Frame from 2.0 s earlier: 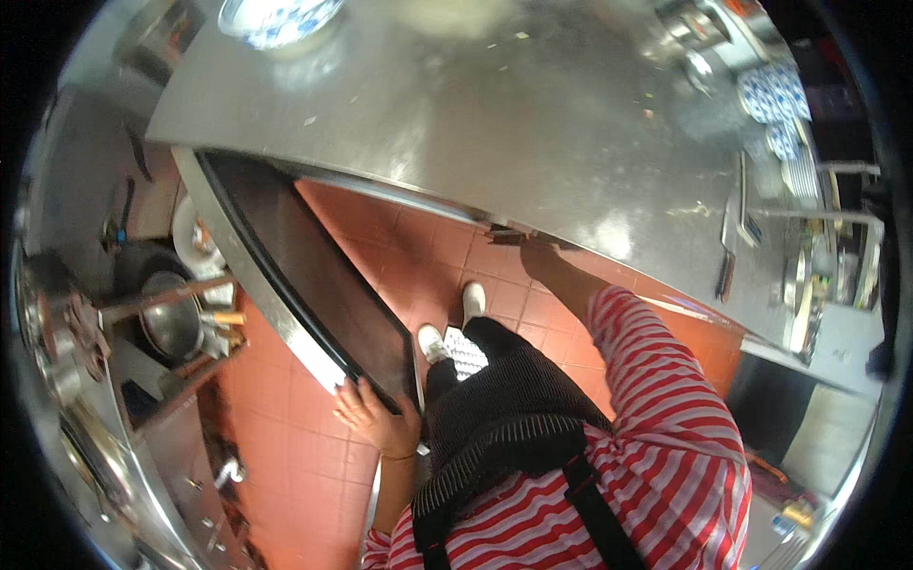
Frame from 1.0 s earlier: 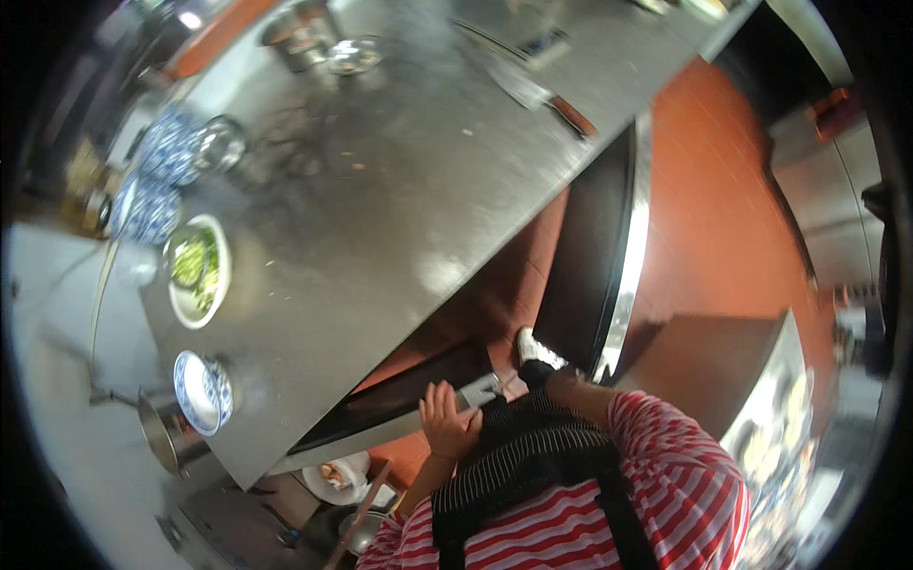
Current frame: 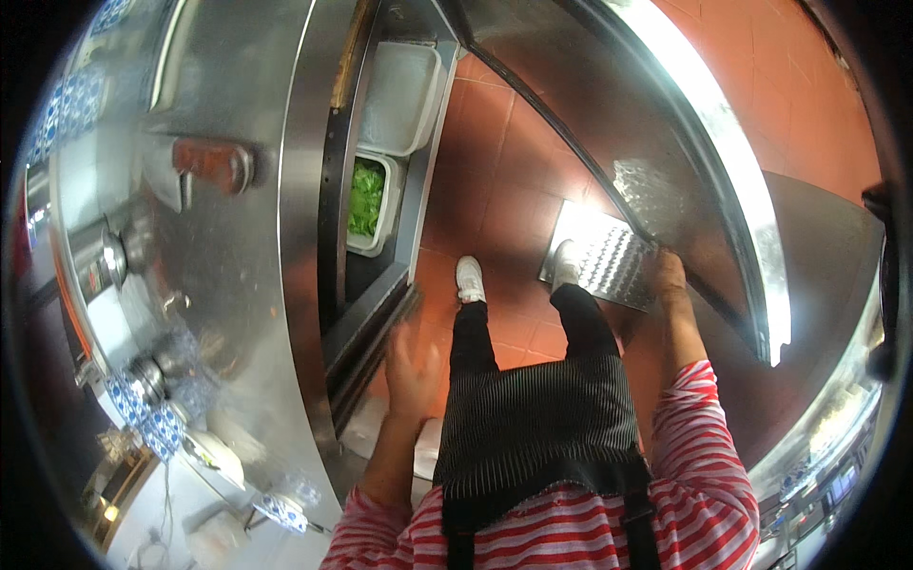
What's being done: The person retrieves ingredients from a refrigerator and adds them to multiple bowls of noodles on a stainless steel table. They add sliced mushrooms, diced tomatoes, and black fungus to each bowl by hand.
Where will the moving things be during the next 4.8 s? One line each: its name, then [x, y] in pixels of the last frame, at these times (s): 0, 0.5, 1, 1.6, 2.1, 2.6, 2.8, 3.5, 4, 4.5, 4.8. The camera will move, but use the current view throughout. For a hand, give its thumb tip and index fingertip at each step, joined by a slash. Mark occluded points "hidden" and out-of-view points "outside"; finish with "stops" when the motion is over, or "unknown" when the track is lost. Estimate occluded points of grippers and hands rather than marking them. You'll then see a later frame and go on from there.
stainless steel fridge door: [649, 157] [546, 149] [546, 149] [546, 149] [546, 149] [546, 149] [546, 149] [546, 149] [546, 149] hidden hidden
white basket of chopped greens: [367, 199] [362, 188] [370, 204] [478, 252] [474, 317] [541, 387] [597, 419] [591, 440] outside hidden hidden
clear plastic tub of black fungus: hidden [361, 185] [371, 195] [474, 257] [463, 350] [540, 471] [597, 498] [568, 509] hidden hidden hidden
left hand: [431, 348]/[402, 326] [299, 318]/[242, 279] [292, 324]/[233, 280] [297, 333]/[248, 296] [288, 314]/[250, 291] [387, 435]/[438, 410] [461, 470]/[507, 448] [471, 519]/[480, 493] unknown
right hand: [635, 258]/[646, 248] [369, 186]/[400, 174] [398, 206]/[410, 203] [533, 289]/[542, 275] [540, 416]/[545, 397] [581, 532]/[590, 516] [602, 541]/[615, 523] [593, 531]/[600, 516] [861, 182]/[847, 172] unknown

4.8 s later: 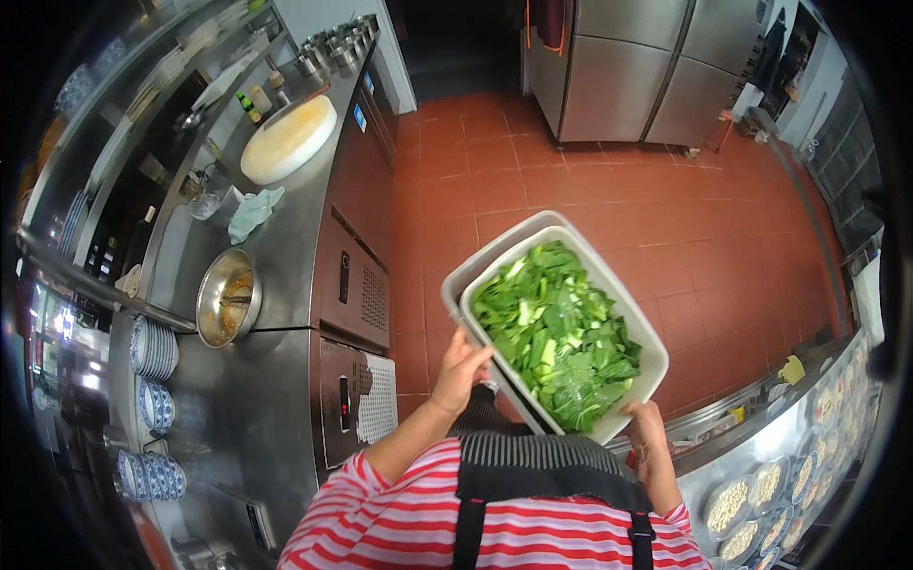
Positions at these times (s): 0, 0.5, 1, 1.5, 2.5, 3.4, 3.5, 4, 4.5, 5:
white basket of chopped greens: [559, 336] [581, 267] [719, 234] [771, 211] [841, 232] [854, 224] [854, 221] [851, 201] [861, 205] [877, 231]
clear plastic tub of black fungus: [546, 332] [588, 250] [735, 226] [783, 196] [850, 220] [861, 215] [861, 212] [857, 192] [867, 199] [883, 226]
left hand: [483, 344]/[475, 322] [534, 235]/[531, 220] [706, 188]/[701, 181] [769, 166]/[764, 164] [846, 198]/[844, 198] [859, 197]/[857, 195] [858, 194]/[856, 192] [854, 176]/[853, 174] [867, 185]/[866, 184] [883, 211]/[883, 211]
right hand: [622, 403]/[614, 397] [628, 329]/[621, 330] [741, 288]/[735, 290] [790, 243]/[785, 244] [849, 246]/[846, 247] [862, 240]/[859, 241] [861, 237]/[859, 238] [859, 214]/[857, 214] [867, 216]/[865, 216] [882, 242]/[880, 241]

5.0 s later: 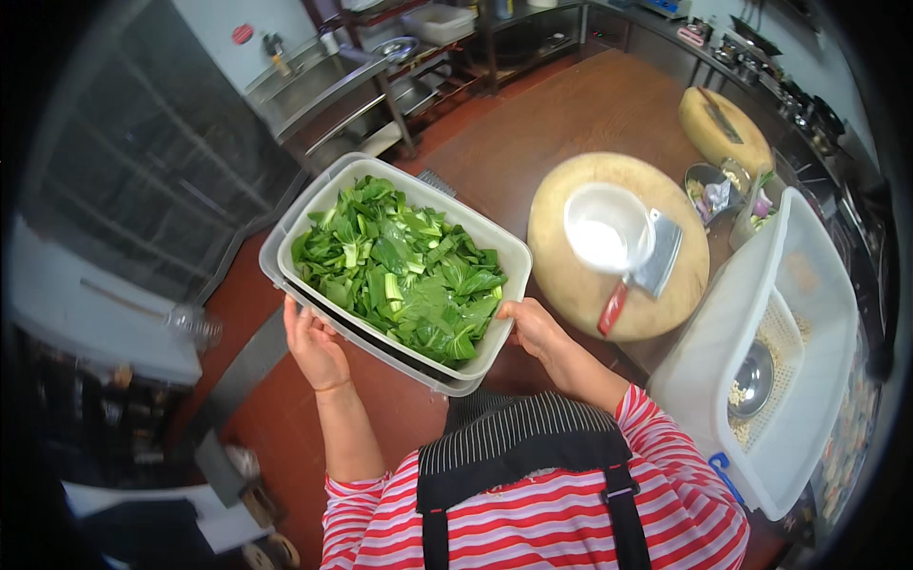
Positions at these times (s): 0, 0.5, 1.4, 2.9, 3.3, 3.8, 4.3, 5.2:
white basket of chopped greens: [399, 268] [533, 109] [591, 28] [630, 65] [630, 65] [630, 65] [630, 65] hidden
clear plastic tub of black fungus: [388, 278] [522, 98] [539, 86] [601, 313] [714, 509] [765, 520] [813, 473] [820, 440]
handful of black fungus pieces: hidden hidden hidden hidden hidden hidden [817, 509] [851, 370]
left hand: [302, 300]/[293, 278] [471, 99]/[454, 105] [518, 91]/[509, 117] [515, 331]/[510, 338] [670, 514]/[667, 512] [748, 515]/[743, 516] [797, 487]/[794, 491] [812, 482]/[810, 481]
right hand: [496, 309]/[483, 307] [602, 114]/[599, 124] [654, 40]/[648, 47] [602, 360]/[599, 354] [661, 553]/[684, 526] [762, 543]/[760, 540] [825, 497]/[823, 497] [856, 361]/[853, 358]

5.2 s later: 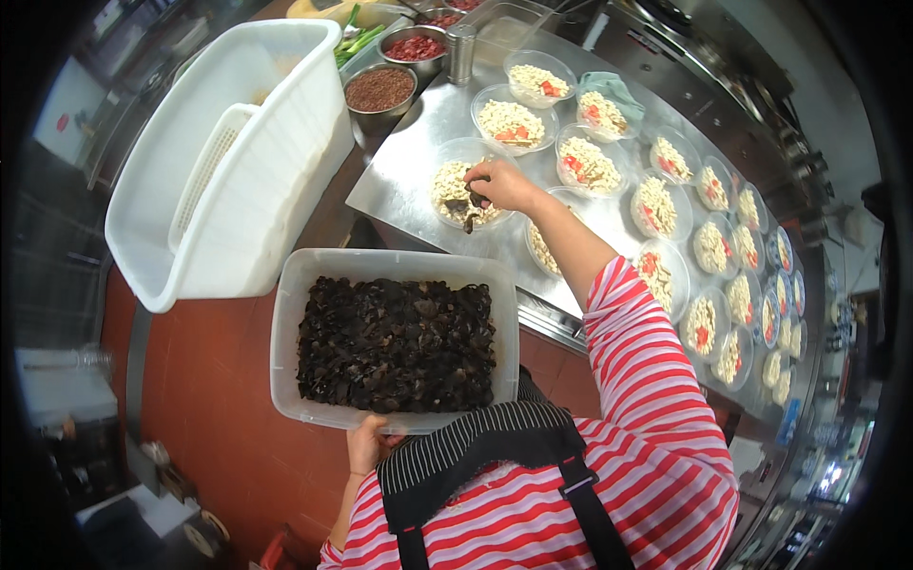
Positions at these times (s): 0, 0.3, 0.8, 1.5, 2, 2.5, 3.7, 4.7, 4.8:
clear plastic tub of black fungus: [395, 342] [425, 363] [423, 382] [439, 378] [435, 384] [438, 383] [430, 380] [443, 385] [443, 386]
handful of black fungus pieces: [468, 204] [483, 190] [514, 122] [505, 130] [510, 130] [510, 130] [510, 118] [508, 128] [508, 128]
left hand: [380, 417]/[384, 414] [439, 442]/[442, 444] [459, 463]/[457, 461] [478, 456]/[481, 456] [473, 460]/[474, 460] [478, 459]/[480, 457] [471, 458]/[470, 457] [490, 456]/[484, 451] [491, 456]/[483, 450]
right hand: [471, 186]/[466, 184] [480, 176]/[472, 176] [513, 112]/[504, 112] [503, 109]/[509, 117] [469, 175]/[467, 180] [521, 121]/[517, 117] [509, 114]/[513, 121] [489, 332]/[474, 336] [484, 327]/[475, 331]

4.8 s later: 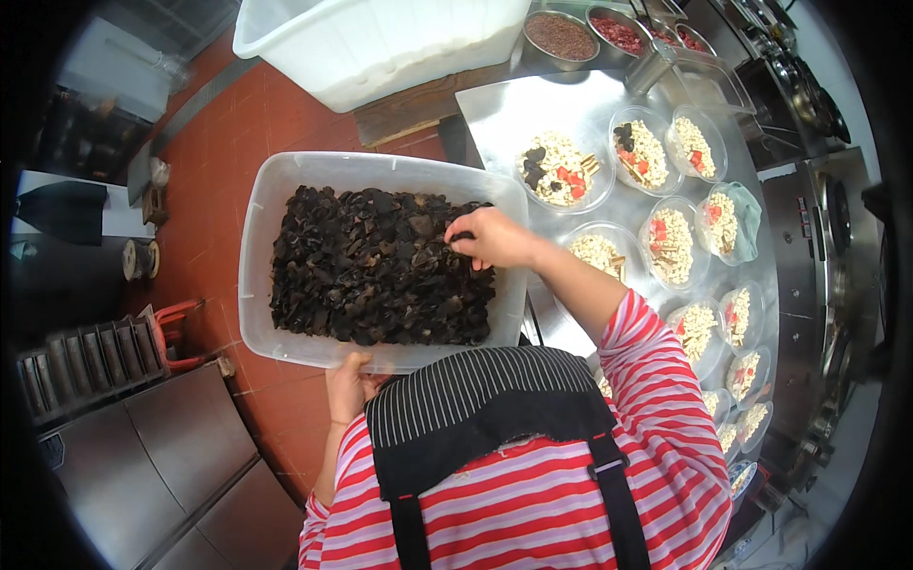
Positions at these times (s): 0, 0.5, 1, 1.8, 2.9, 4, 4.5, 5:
clear plastic tub of black fungus: [384, 264] [392, 255] [388, 246] [395, 254] [406, 257] [392, 269] [393, 278] [393, 285]
handful of black fungus pieces: [461, 238] [601, 167] [676, 126] stops
handful of black fungus pieces: hidden hidden hidden hidden [534, 226] [733, 231] [727, 236] [718, 243]
left hand: [363, 353]/[363, 345] [359, 340]/[363, 342] [358, 339]/[360, 337] [363, 346]/[368, 345] [360, 345]/[363, 346] [359, 355]/[360, 354] [361, 368]/[363, 370] [373, 377]/[374, 368]
right hand: [458, 247]/[449, 246] [600, 141]/[588, 139] [693, 127]/[691, 116] [619, 145]/[606, 139] [500, 252]/[501, 252] [731, 228]/[728, 238] [723, 219]/[722, 215] [474, 283]/[472, 277]

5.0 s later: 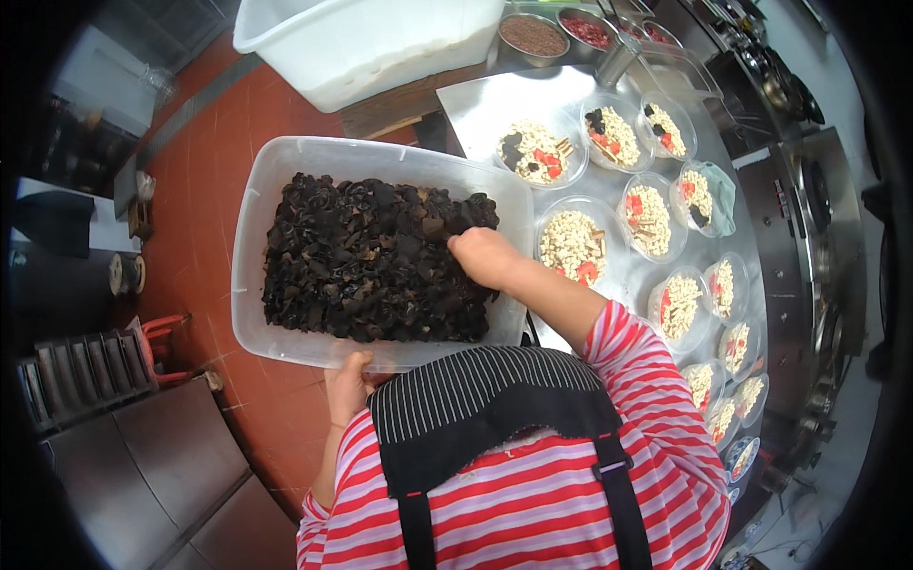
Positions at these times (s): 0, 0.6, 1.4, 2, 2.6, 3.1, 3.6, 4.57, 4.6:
handful of black fungus pieces: hidden [640, 190] [646, 201] [625, 203] stops
handful of black fungus pieces: hidden hidden hidden hidden [436, 264] [428, 273] [434, 283] [421, 293] [418, 292]
left hand: [363, 350]/[363, 342] [356, 339]/[354, 337] [354, 331]/[356, 336] [365, 347]/[365, 341] [349, 356]/[350, 341] [352, 351]/[351, 337] [357, 358]/[355, 342] [354, 350]/[352, 337] [354, 349]/[352, 335]
right hand: [461, 254]/[458, 250] [635, 198]/[629, 197] [657, 195]/[652, 198] [470, 272]/[458, 232] [443, 270]/[437, 256] [422, 288]/[413, 273] [439, 295]/[423, 277] [427, 288]/[413, 273] [422, 288]/[408, 274]

